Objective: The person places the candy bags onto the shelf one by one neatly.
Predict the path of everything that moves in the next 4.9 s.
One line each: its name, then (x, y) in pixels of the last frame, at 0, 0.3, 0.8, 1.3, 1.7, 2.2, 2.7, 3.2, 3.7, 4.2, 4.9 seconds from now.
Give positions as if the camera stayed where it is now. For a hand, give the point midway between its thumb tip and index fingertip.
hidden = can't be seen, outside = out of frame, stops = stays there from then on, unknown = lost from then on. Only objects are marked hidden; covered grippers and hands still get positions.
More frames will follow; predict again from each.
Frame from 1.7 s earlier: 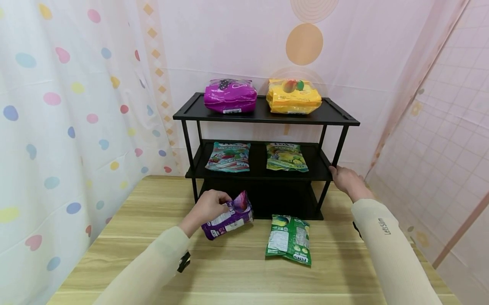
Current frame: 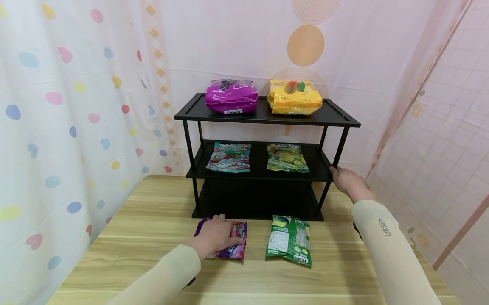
left hand: (226, 230) (229, 236) (228, 243) (222, 242) (222, 240) (208, 226) (197, 231) (199, 234) (200, 233) (198, 232) (199, 227)

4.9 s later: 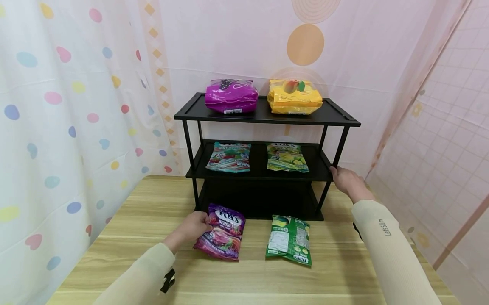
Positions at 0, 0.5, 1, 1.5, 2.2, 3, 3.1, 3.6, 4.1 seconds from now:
purple Fox's berries candy bag: (222, 231) (223, 227) (226, 219) (226, 217) (227, 218) (227, 214) (227, 213) stops
left hand: (199, 227) (202, 220) (204, 213) (203, 209) (220, 230) (218, 227) (217, 224) (216, 218) (219, 235)

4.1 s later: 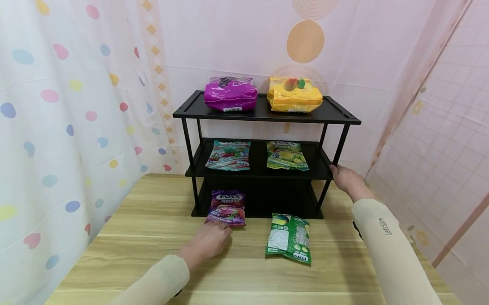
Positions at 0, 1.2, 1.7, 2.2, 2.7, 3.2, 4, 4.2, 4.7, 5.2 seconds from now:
purple Fox's berries candy bag: (227, 208) (229, 196) stops
left hand: (218, 234) (222, 227) (223, 226) (223, 226) (223, 227) (229, 226) (248, 233) (248, 232) (244, 217) (235, 199)

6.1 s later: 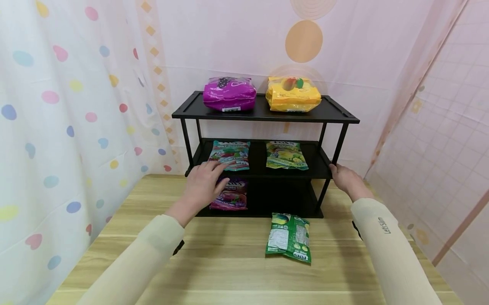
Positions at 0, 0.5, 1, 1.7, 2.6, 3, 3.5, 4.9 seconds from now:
left hand: (218, 171) (197, 161) (178, 159) (180, 158) stops

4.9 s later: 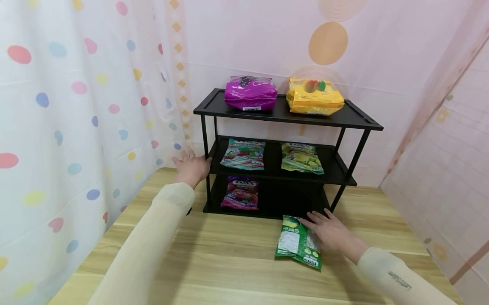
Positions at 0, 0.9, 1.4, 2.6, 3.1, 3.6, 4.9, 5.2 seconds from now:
green Fox's candy bag: (300, 241) (292, 239) (281, 235) (288, 228) (288, 234) (286, 238) (289, 230) (292, 225)
right hand: (295, 227) (291, 241) (284, 234) (287, 221) (286, 225) (286, 232) (292, 224) (295, 218)

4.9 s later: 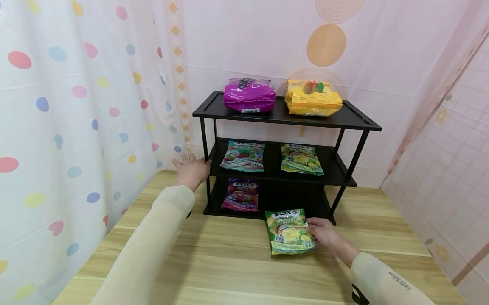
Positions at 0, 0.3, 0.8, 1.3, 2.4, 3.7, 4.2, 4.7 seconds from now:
green Fox's candy bag: (290, 231) (292, 226) (296, 217) (295, 214) (293, 211) (294, 208) stops
right hand: (292, 225) (296, 219) (301, 212) (301, 207) (296, 206) (287, 222) (282, 226) (281, 224)

